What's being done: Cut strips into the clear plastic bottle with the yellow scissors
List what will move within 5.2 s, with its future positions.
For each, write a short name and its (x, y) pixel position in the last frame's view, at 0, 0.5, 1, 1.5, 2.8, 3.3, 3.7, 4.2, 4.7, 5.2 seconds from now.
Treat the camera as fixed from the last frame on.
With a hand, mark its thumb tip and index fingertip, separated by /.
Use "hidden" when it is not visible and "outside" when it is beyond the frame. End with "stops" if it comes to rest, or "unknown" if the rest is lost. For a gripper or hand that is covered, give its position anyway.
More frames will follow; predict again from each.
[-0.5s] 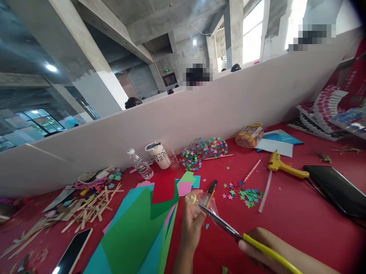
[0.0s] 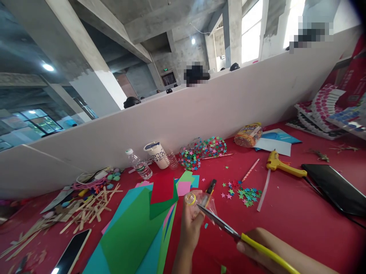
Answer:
clear plastic bottle top with yellow neck ring: (200, 204) (193, 203) (193, 202) (190, 201) (193, 202) (198, 203) (197, 202) (202, 206) (202, 206) (207, 208)
yellow-handled scissors: (239, 236) (239, 237) (242, 238) (241, 238) (243, 245) (243, 243) (243, 241) (243, 239) (243, 239) (242, 236)
left hand: (204, 207)/(198, 193) (190, 203)/(189, 190) (188, 202)/(188, 192) (188, 201)/(188, 191) (195, 204)/(189, 191) (199, 208)/(193, 193) (198, 207)/(192, 194) (206, 213)/(201, 196) (205, 213)/(202, 197) (210, 215)/(206, 196)
right hand: (234, 242)/(259, 262) (236, 245)/(258, 262) (239, 259)/(253, 266) (242, 247)/(265, 259) (242, 251)/(248, 266) unknown

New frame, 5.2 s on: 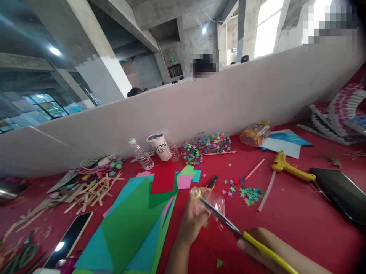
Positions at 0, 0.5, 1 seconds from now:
clear plastic bottle top with yellow neck ring: (208, 203) (202, 199) (199, 199)
yellow-handled scissors: (241, 234) (237, 232) (236, 240)
left hand: (210, 210)/(207, 192) (203, 203)/(199, 189) (194, 199)/(193, 188)
right hand: (235, 241)/(253, 259) (232, 239)/(250, 270) (230, 256)/(244, 268)

